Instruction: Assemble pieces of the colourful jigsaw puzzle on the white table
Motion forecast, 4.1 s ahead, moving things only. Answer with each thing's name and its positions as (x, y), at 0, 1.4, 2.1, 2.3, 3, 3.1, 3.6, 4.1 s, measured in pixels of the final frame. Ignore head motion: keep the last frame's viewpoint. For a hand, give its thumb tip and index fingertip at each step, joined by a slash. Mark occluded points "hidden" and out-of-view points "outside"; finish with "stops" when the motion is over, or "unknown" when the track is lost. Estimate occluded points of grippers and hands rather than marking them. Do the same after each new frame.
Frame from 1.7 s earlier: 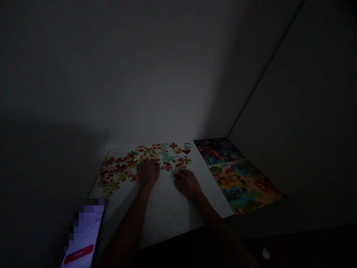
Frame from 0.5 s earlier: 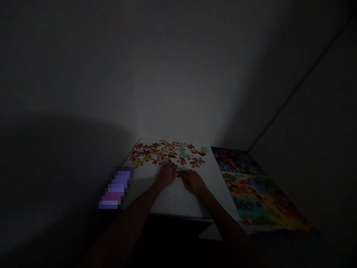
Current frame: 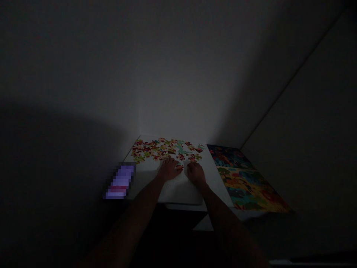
left hand: (180, 170)/(178, 164) (178, 169)/(178, 164) (167, 166)/(174, 160) (167, 166)/(174, 161) (172, 163)/(174, 165) stops
right hand: (189, 169)/(187, 166) (183, 153)/(182, 154) (186, 154)/(184, 155) (184, 155)/(183, 155) (182, 159)/(181, 156) (183, 159)/(180, 156) (198, 153)/(195, 150) (197, 153)/(196, 150)

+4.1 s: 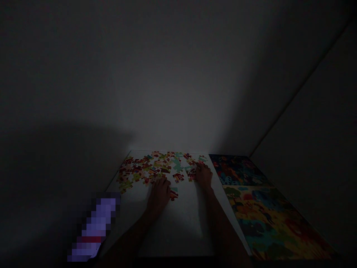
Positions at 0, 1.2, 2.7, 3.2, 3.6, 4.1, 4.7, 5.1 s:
teal puzzle piece with green corner: hidden (180, 160) (183, 184) (181, 185) (180, 189) (181, 190) (185, 194) (185, 194)
left hand: (167, 187)/(170, 185) (166, 187)/(172, 185) (174, 195)/(175, 188) (174, 196)/(175, 188) (174, 195)/(175, 188) (174, 195)/(175, 188) (177, 197)/(176, 188) (177, 197)/(177, 189)
right hand: (198, 168)/(197, 164) (178, 162)/(181, 161) (185, 182)/(190, 177) (183, 186)/(185, 180) (183, 190)/(183, 184) (182, 191)/(181, 187) (186, 176)/(186, 178) (183, 174)/(183, 176)

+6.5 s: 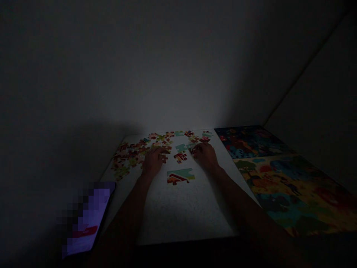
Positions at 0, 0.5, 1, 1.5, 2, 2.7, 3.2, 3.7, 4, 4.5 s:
left hand: (158, 157)/(167, 151) (160, 156)/(166, 151) (175, 159)/(179, 155) (179, 163)/(182, 157) (179, 161)/(182, 158) (165, 157)/(172, 153) (167, 158)/(175, 154) (164, 157)/(171, 155) (154, 154)/(157, 150) (156, 155)/(158, 149)
right hand: (198, 150)/(195, 149) (198, 151)/(194, 150) (202, 148)/(198, 146) (207, 149)/(201, 146) (196, 149)/(196, 147) (199, 148)/(196, 146) (181, 140)/(178, 139) (168, 145)/(166, 146) (176, 145)/(173, 145) (190, 152)/(186, 151)

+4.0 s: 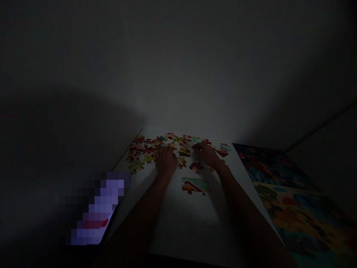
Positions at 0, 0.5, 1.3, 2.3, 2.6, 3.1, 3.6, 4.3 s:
left hand: (171, 154)/(174, 150) (172, 155)/(175, 149) (173, 159)/(168, 151) (165, 157)/(165, 150) (170, 163)/(166, 155) (173, 163)/(175, 156) (185, 163)/(188, 159) (198, 171)/(200, 167)
right hand: (195, 150)/(191, 149) (209, 161)/(204, 159) (200, 165)/(200, 161) (199, 169)/(200, 163) (199, 169)/(200, 162) (200, 168)/(200, 161) (220, 159)/(215, 155) (213, 157)/(212, 150)

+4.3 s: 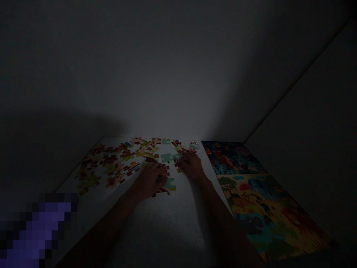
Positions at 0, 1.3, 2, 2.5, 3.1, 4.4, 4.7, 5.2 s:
teal puzzle piece with dark red corner: (177, 158) (180, 158) (161, 167) (141, 184) (138, 193) (142, 183) stops
red and orange puzzle piece: (180, 166) hidden hidden (187, 172) stops
left hand: (164, 177)/(167, 172) (159, 175)/(165, 168) (163, 182)/(166, 168) (144, 190)/(145, 175) (141, 198)/(146, 186) (137, 191)/(147, 180) stops
right hand: (181, 159)/(181, 152) (179, 161)/(182, 156) (162, 172)/(166, 168) (160, 180)/(162, 175) (158, 193)/(158, 183) (195, 168)/(193, 164) (192, 168)/(192, 164) (190, 168)/(191, 163)

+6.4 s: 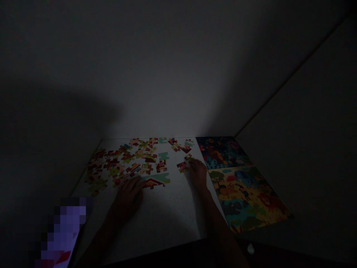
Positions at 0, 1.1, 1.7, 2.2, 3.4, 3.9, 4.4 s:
pale teal edge puzzle piece: (163, 140) (163, 140) (163, 140) (163, 140) (166, 146) (172, 144) (184, 171)
right hand: (191, 166)/(188, 162) (191, 143)/(191, 140) (189, 143)/(188, 140) (167, 151)/(164, 147) (164, 153)/(165, 145) (170, 146)/(172, 145) (183, 175)/(186, 169)

